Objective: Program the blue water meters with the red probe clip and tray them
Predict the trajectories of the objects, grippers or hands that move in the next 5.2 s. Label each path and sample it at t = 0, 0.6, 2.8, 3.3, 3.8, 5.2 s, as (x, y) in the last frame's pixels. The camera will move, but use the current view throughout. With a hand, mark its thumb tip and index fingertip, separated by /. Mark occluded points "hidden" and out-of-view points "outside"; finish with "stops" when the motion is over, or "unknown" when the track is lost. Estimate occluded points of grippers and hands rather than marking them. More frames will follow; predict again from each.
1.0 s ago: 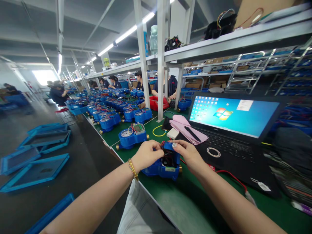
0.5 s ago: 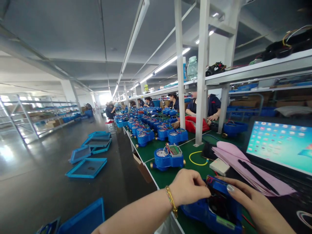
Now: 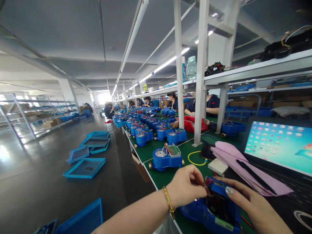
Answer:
blue water meter: (213, 209) (211, 208) hidden (201, 197) (203, 199) (204, 197)

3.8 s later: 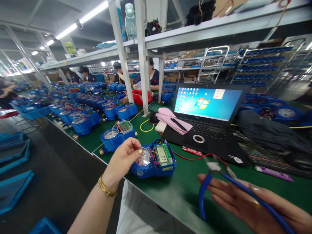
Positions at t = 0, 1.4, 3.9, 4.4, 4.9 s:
blue water meter: (154, 161) (154, 159) hidden (150, 138) hidden
blue-handled cutting pliers: hidden (165, 175) outside outside hidden
probe clip with red cable: (231, 173) (231, 173) (203, 145) (198, 145) (207, 131)

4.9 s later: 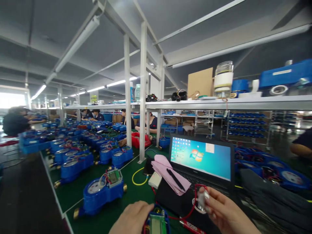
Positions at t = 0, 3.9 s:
right hand: (203, 195)/(198, 191) (92, 114)/(92, 115)

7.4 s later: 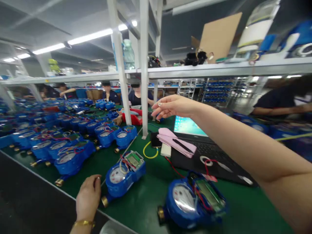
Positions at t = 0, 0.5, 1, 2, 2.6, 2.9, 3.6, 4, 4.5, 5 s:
blue water meter: (193, 201) (193, 201) (193, 201) (191, 191) (191, 196) stops
probe clip with red cable: (224, 167) (234, 165) (231, 161) (260, 189) (243, 171) (235, 147) (233, 154) stops
purple lighter: hidden hidden hidden (309, 188) (309, 188) (271, 183) (256, 159) (241, 159) (237, 158) (239, 158)
right hand: (155, 106)/(153, 109) (228, 164)/(229, 165) (219, 161)/(221, 163) (249, 184)/(234, 185) (236, 174)/(239, 183) (272, 182)/(265, 178) (236, 161)/(243, 164) (224, 162)/(232, 164) (225, 162)/(230, 165) (226, 162)/(230, 165)

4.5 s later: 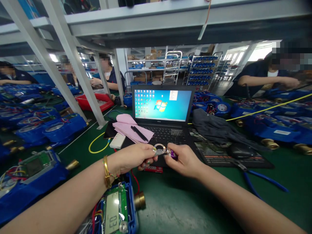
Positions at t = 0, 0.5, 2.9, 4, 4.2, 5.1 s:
purple lighter: (171, 153) (172, 153) (201, 124) (191, 136) (178, 147) (184, 145)
dark grey cloth: (218, 129) (218, 129) (193, 140) (184, 157) (185, 159) (183, 161)
right hand: (166, 156)/(172, 159) (167, 157)/(171, 160) (189, 127)/(190, 128) (178, 135)/(182, 143) (166, 147)/(171, 154) (174, 150)/(178, 147)

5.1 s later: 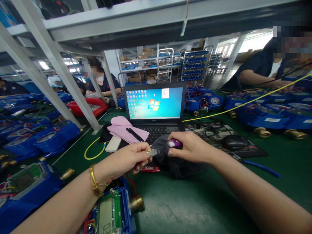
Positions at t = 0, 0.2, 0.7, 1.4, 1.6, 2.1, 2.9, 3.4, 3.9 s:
purple lighter: (175, 144) (171, 151) (169, 152) (169, 153) (169, 153) (163, 155) (166, 148) (162, 150) (205, 118)
dark grey cloth: (176, 160) (176, 163) (167, 168) (167, 168) (167, 168) (167, 168) (172, 160) (175, 155) (202, 132)
left hand: (157, 154)/(150, 160) (157, 153)/(149, 159) (158, 154)/(151, 161) (158, 156)/(151, 162) (157, 155)/(150, 161) (148, 159)/(147, 163) (150, 156)/(147, 161) (154, 160)/(147, 163) (150, 156)/(153, 155)
right hand: (168, 149)/(172, 145) (165, 156)/(171, 155) (165, 155)/(169, 157) (165, 156)/(170, 158) (165, 157)/(170, 158) (164, 160)/(163, 160) (155, 159)/(158, 153) (155, 158)/(160, 155) (202, 124)/(203, 121)

